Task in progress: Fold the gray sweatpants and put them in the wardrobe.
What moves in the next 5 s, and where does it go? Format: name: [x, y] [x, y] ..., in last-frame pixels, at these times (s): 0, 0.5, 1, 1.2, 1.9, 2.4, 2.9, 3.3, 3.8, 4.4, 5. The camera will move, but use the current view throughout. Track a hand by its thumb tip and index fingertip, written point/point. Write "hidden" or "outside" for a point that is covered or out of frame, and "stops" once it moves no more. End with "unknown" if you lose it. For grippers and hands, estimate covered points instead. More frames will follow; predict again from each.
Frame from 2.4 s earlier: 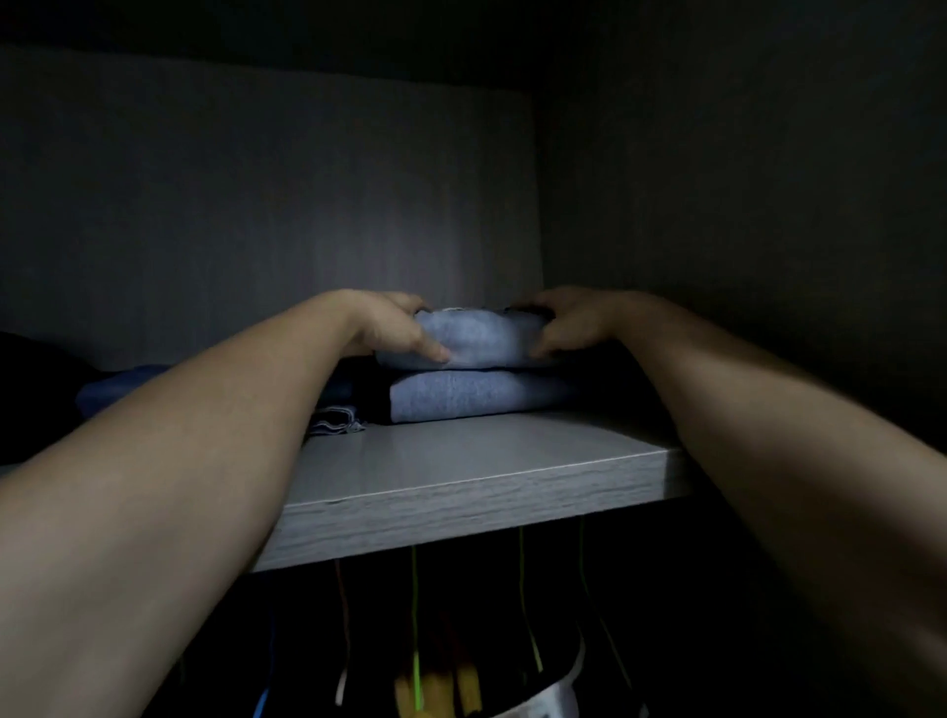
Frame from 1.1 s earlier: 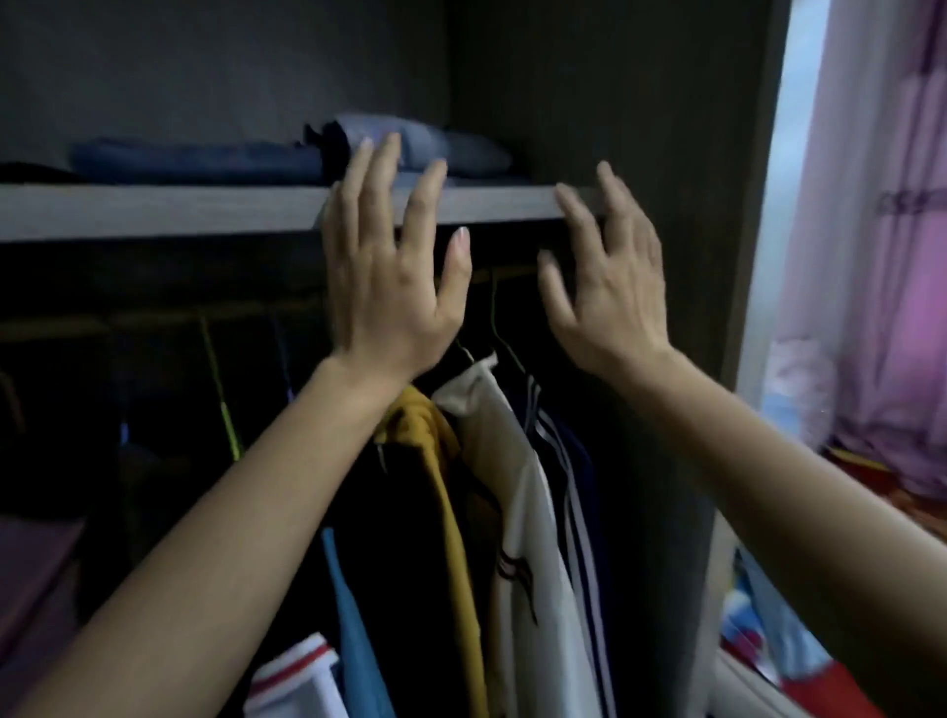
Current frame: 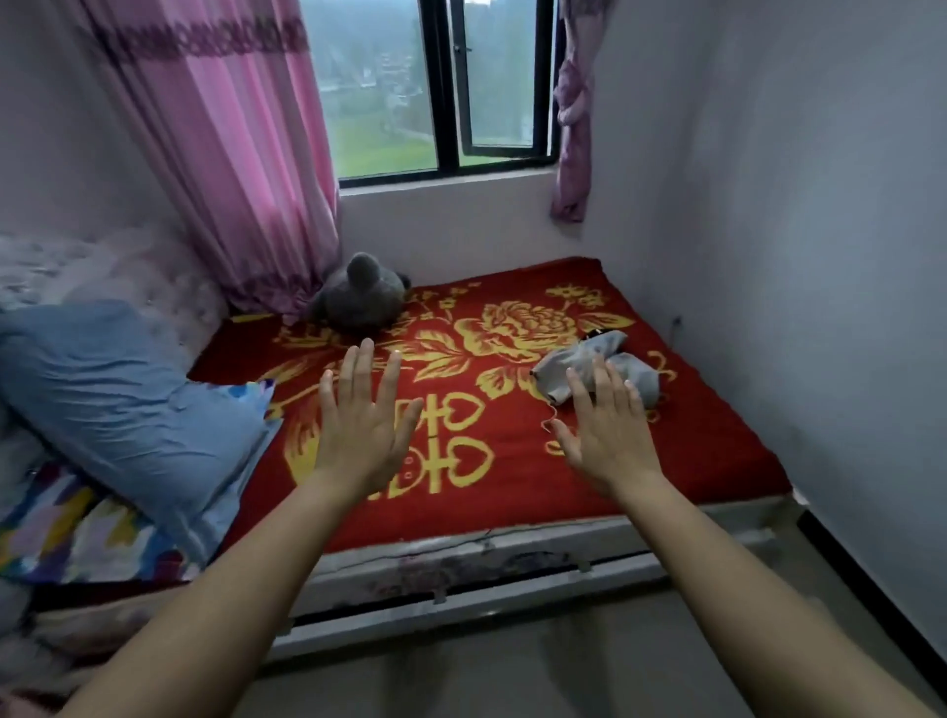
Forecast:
gray sweatpants: [587, 366] [587, 366] [587, 366] [587, 366] [591, 369] [576, 414] [572, 424] [568, 401] [564, 424] [566, 418] [543, 287]
left hand: [416, 400]/[393, 358] [515, 326]/[500, 310] [581, 380]/[567, 364] [580, 400]/[574, 379] [567, 398]/[568, 397] [496, 464]/[487, 475] [516, 403]/[515, 407] [553, 376]/[530, 387] [542, 406]/[548, 400] [537, 383]/[540, 376] [517, 230]/[513, 213]
right hand: [557, 427]/[575, 374] [603, 345]/[619, 319] [630, 374]/[642, 357] [626, 389]/[637, 364] [633, 400]/[632, 392] [575, 438]/[584, 446] [595, 400]/[602, 398] [576, 419]/[578, 429] [587, 384]/[599, 382] [587, 384]/[590, 376] [594, 211]/[585, 196]

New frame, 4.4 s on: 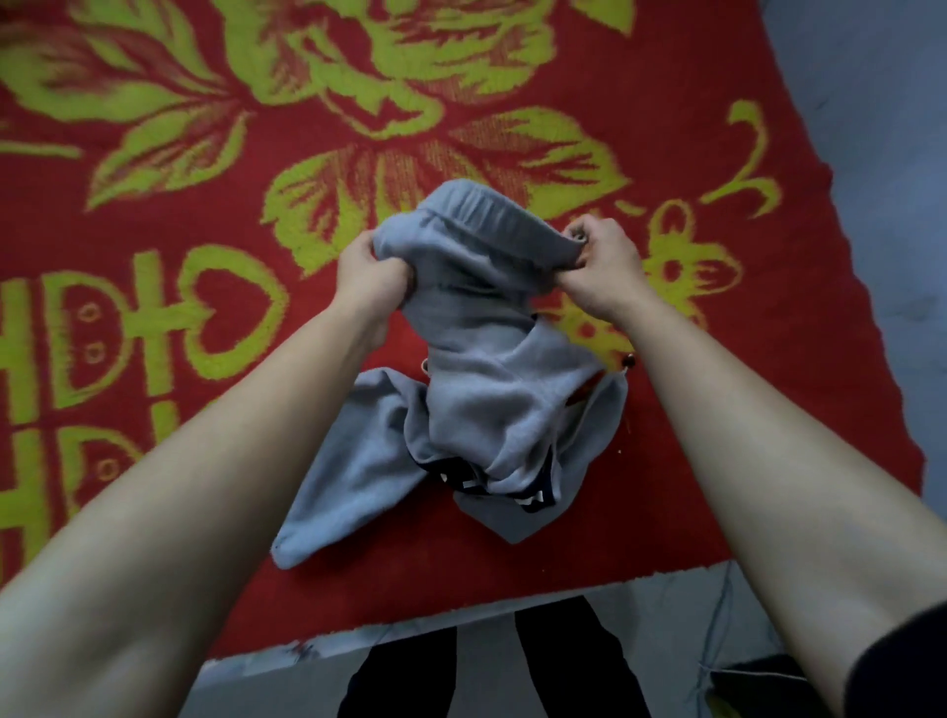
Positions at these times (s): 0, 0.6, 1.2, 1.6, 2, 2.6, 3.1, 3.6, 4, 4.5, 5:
gray sweatpants: [481, 363] outside [398, 351] [421, 370] [410, 353] [98, 14] hidden hidden [267, 233] [350, 369] [334, 246]

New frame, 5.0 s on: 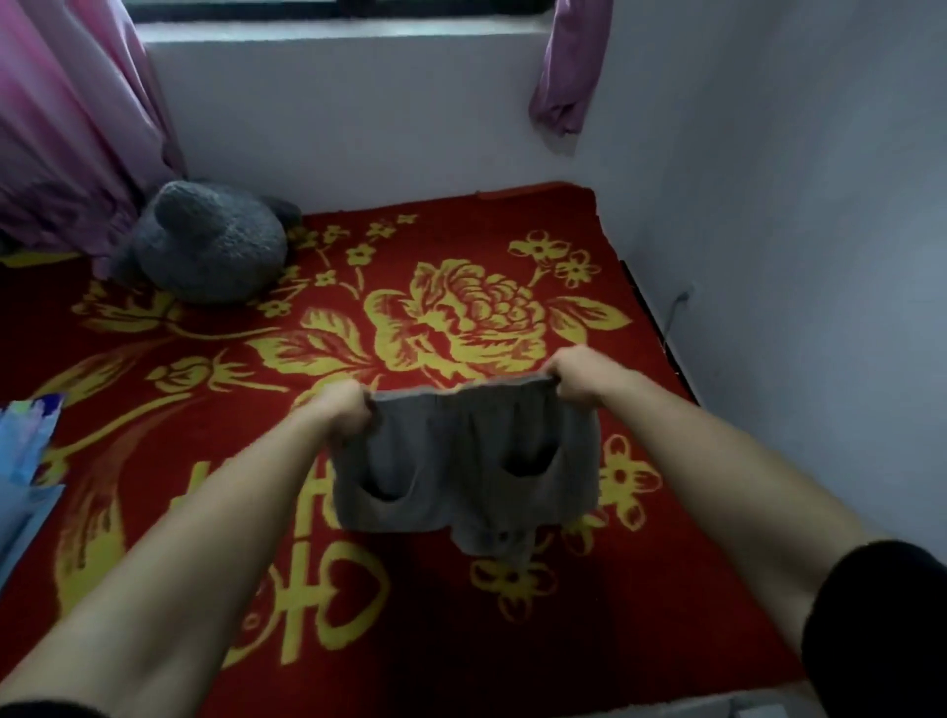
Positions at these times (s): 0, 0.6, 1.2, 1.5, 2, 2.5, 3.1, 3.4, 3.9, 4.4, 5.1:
gray sweatpants: [466, 462] outside [440, 384] [448, 445] [459, 513] [452, 528] [445, 554] [442, 556] [422, 540] [428, 539] [425, 568]
left hand: [367, 415]/[369, 419] outside [344, 506]/[363, 493] [371, 607]/[372, 600] [395, 683]/[400, 657] [446, 676]/[436, 648] [565, 684]/[522, 647] [558, 661]/[535, 639] [402, 634]/[401, 651] [356, 671]/[358, 675] [373, 651]/[370, 683]
right hand: [565, 385]/[552, 393] outside [554, 462]/[525, 443] [555, 578]/[533, 564] [556, 670]/[537, 643] [554, 618]/[548, 608] [555, 548]/[562, 554] [551, 540]/[557, 543] [412, 521]/[410, 516] [356, 557]/[362, 537] [474, 626]/[481, 636]

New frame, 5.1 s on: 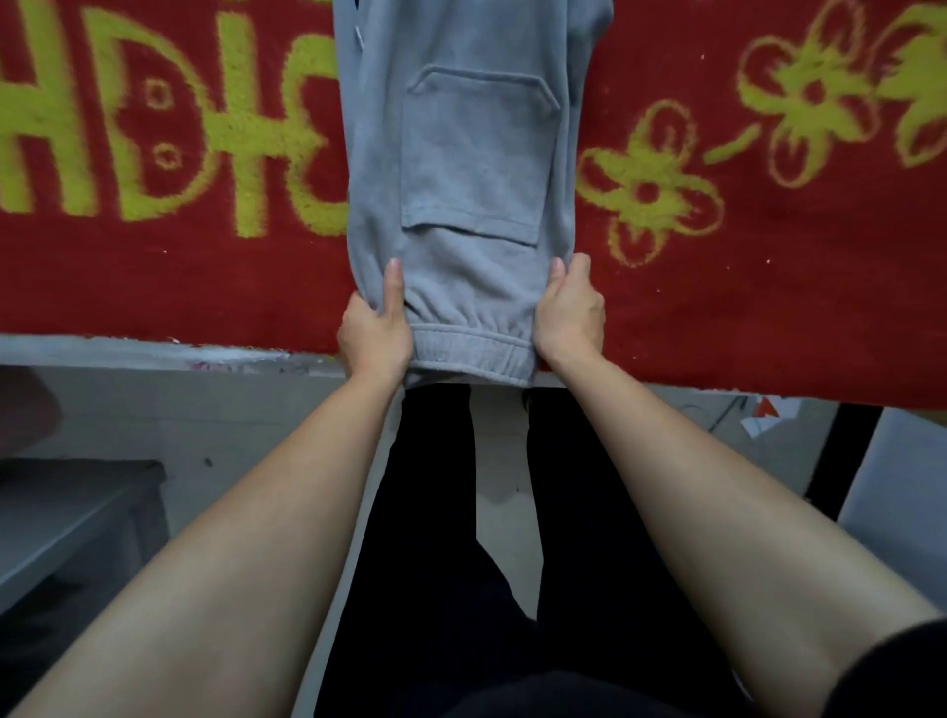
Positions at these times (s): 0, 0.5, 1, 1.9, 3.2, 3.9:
gray sweatpants: [471, 163] [471, 152] [476, 82] [477, 125] [504, 4] [504, 4]
left hand: [389, 260]/[384, 298] [422, 312]/[384, 315] outside outside outside outside
right hand: [562, 263]/[564, 278] [598, 275]/[612, 256] outside outside outside outside

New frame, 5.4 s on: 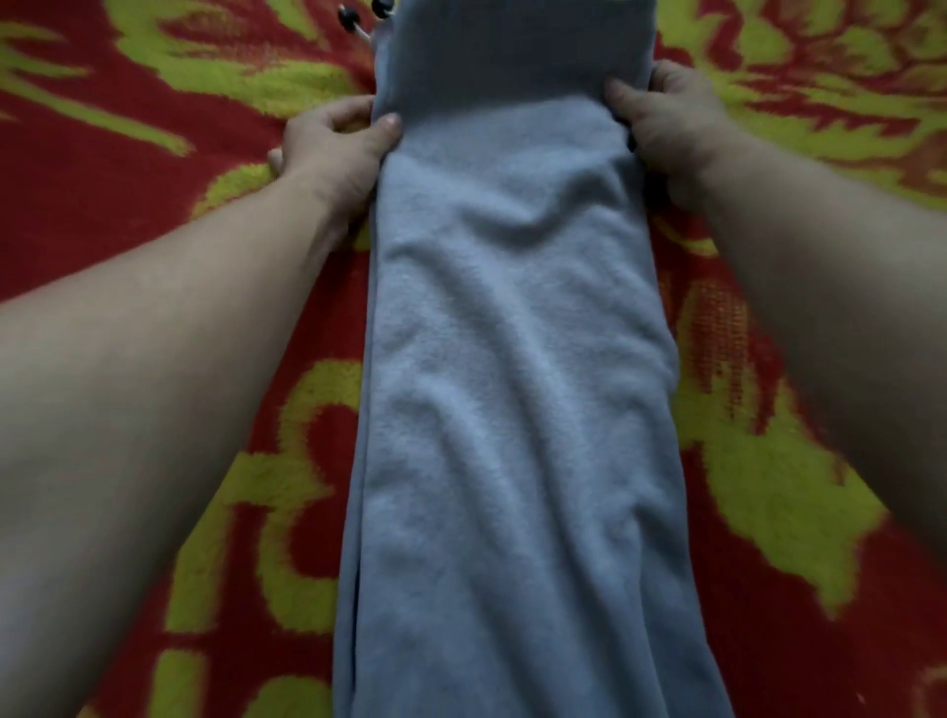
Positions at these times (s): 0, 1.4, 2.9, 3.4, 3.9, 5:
gray sweatpants: [518, 370] [526, 652] [521, 601] outside outside outside
left hand: [404, 117]/[393, 113] [428, 648]/[461, 588] [399, 423]/[403, 364] outside outside outside/[420, 610]
right hand: [602, 85]/[596, 89] [697, 645]/[657, 584] [622, 393]/[629, 337] outside outside outside

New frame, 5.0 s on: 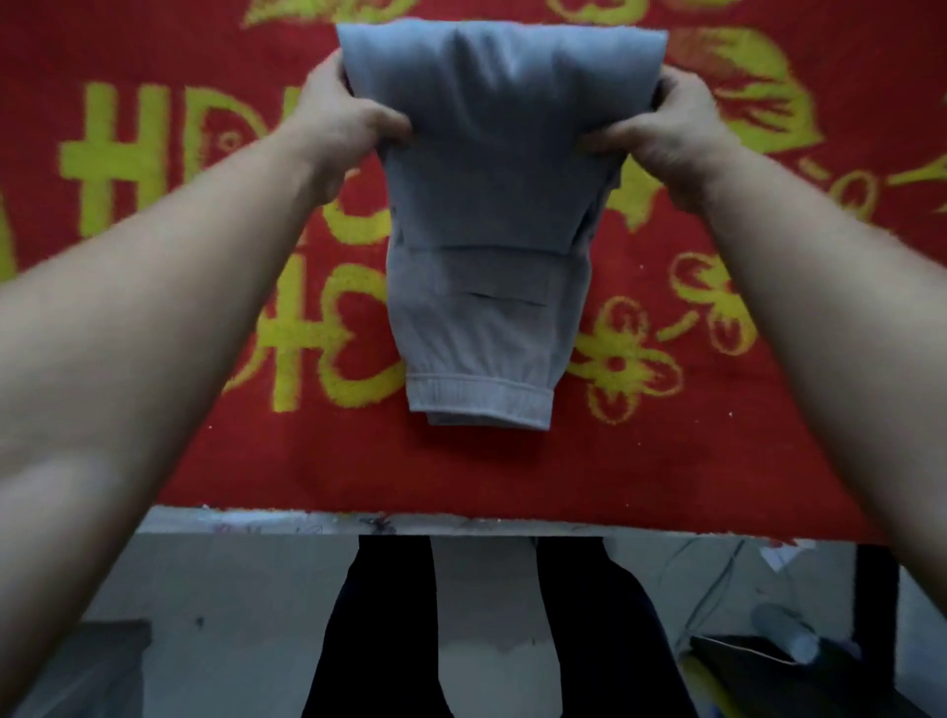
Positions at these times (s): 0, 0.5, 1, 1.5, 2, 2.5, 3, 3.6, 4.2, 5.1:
gray sweatpants: [491, 207] [489, 337] [490, 332] [490, 331] [490, 334] [476, 332] hidden hidden hidden hidden
left hand: [411, 148]/[402, 86] [365, 430]/[398, 381] [469, 361]/[447, 310] [438, 358]/[377, 342] [444, 357]/[411, 357] [411, 343]/[419, 338] unknown
right hand: [582, 158]/[595, 105] [601, 416]/[570, 384] [508, 371]/[543, 315] [540, 358]/[588, 347] [539, 361]/[551, 359] [537, 345]/[551, 329] unknown

